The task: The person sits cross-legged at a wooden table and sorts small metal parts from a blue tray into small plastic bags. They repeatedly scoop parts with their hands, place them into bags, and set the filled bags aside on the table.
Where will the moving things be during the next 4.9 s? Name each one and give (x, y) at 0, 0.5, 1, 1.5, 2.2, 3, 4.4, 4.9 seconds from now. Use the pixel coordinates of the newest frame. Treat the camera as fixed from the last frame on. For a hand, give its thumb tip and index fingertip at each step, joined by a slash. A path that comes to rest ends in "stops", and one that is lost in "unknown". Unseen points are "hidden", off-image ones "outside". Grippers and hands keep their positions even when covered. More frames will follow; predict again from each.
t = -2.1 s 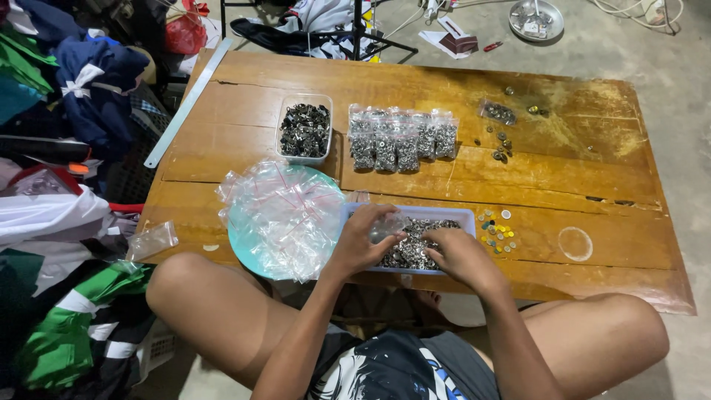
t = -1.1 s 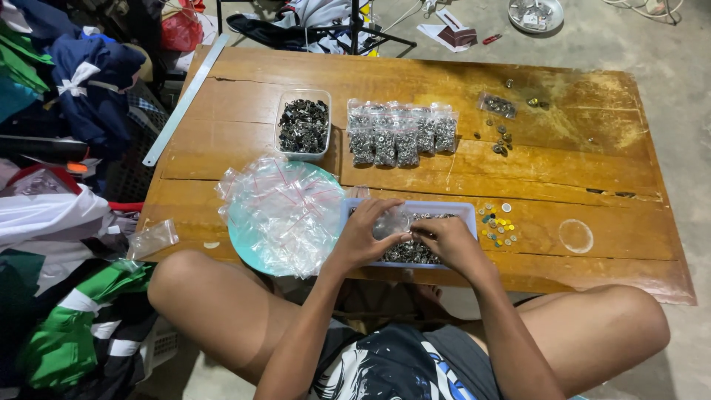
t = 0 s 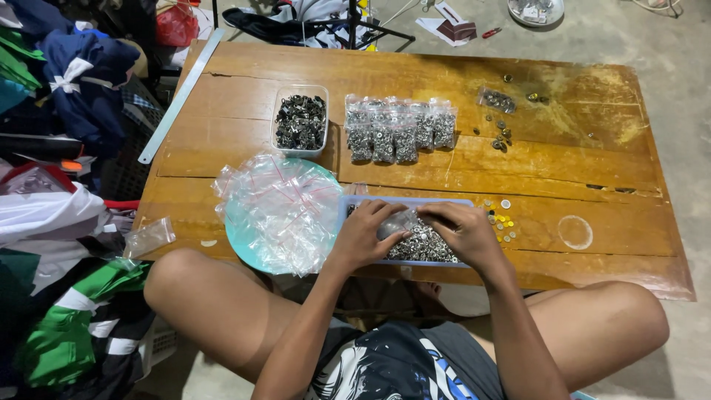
right hand: (425, 222)/(417, 209) (415, 251)/(406, 242) (420, 233)/(412, 224) (424, 228)/(415, 222) (422, 223)/(414, 213) (420, 222)/(411, 210) (423, 231)/(414, 222) (417, 228)/(410, 219)

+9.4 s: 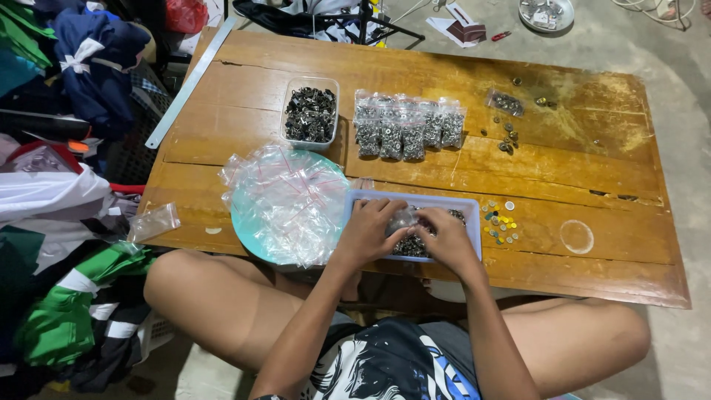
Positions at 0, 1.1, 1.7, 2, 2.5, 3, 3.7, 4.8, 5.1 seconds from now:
right hand: (416, 227)/(412, 217) (420, 221)/(417, 214) (423, 220)/(415, 216) (420, 224)/(415, 217) (415, 226)/(412, 213) (413, 235)/(409, 229) (422, 224)/(416, 214) (417, 249)/(411, 230) (423, 231)/(416, 222)

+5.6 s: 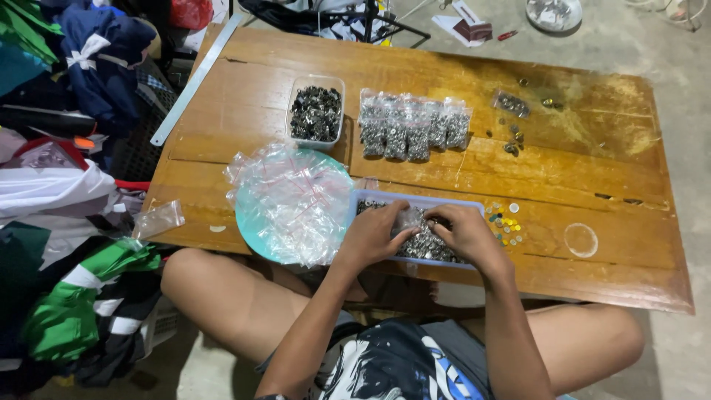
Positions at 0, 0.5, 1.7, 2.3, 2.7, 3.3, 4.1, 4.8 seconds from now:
small clear zip bag: (409, 220) (408, 225) (383, 202) (384, 198) (384, 198) (386, 201) (402, 214) (407, 220)
left hand: (413, 231)/(408, 208) (416, 237)/(416, 212) (394, 201)/(393, 186) (395, 207)/(391, 189) (396, 204)/(392, 188) (399, 206)/(394, 191) (410, 225)/(411, 200) (409, 237)/(407, 214)
right hand: (430, 224)/(422, 215) (429, 224)/(419, 217) (400, 229)/(396, 212) (394, 255)/(393, 248) (382, 238)/(380, 223) (400, 251)/(400, 249) (428, 238)/(415, 233) (447, 221)/(436, 215)

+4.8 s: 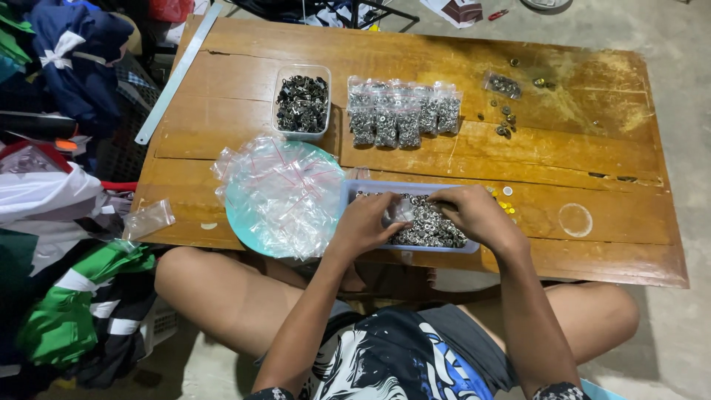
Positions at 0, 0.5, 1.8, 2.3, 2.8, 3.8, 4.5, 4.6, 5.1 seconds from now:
right hand: (440, 208)/(430, 203) (421, 210)/(408, 203) (431, 212)/(423, 211) (420, 213)/(407, 205) (420, 209)/(406, 200) (414, 214)/(407, 203) (431, 205)/(426, 203) (430, 202)/(425, 203) (426, 205)/(412, 197)

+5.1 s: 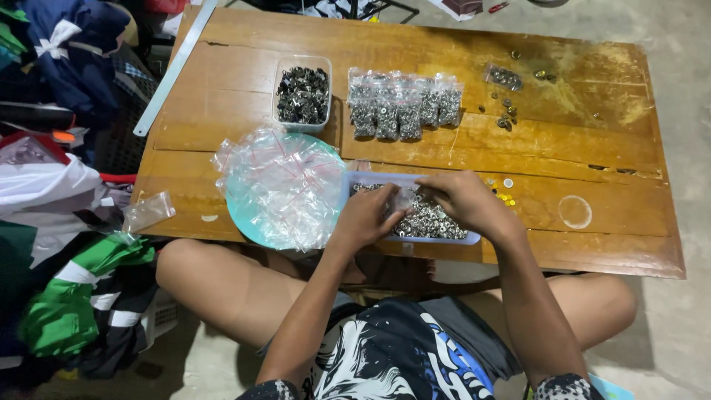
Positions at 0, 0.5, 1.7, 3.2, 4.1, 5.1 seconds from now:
small clear zip bag: (401, 200) (385, 195) (401, 201) (397, 199) (391, 197) (398, 198)
left hand: (402, 216)/(399, 195) (400, 197)/(391, 186) (401, 216)/(398, 195) (404, 210)/(397, 193) (404, 206)/(393, 190) (404, 212)/(397, 191)
right hand: (428, 195)/(414, 187) (394, 224)/(389, 215) (425, 196)/(411, 187) (429, 214)/(424, 194) (440, 205)/(426, 199) (419, 192)/(403, 185)

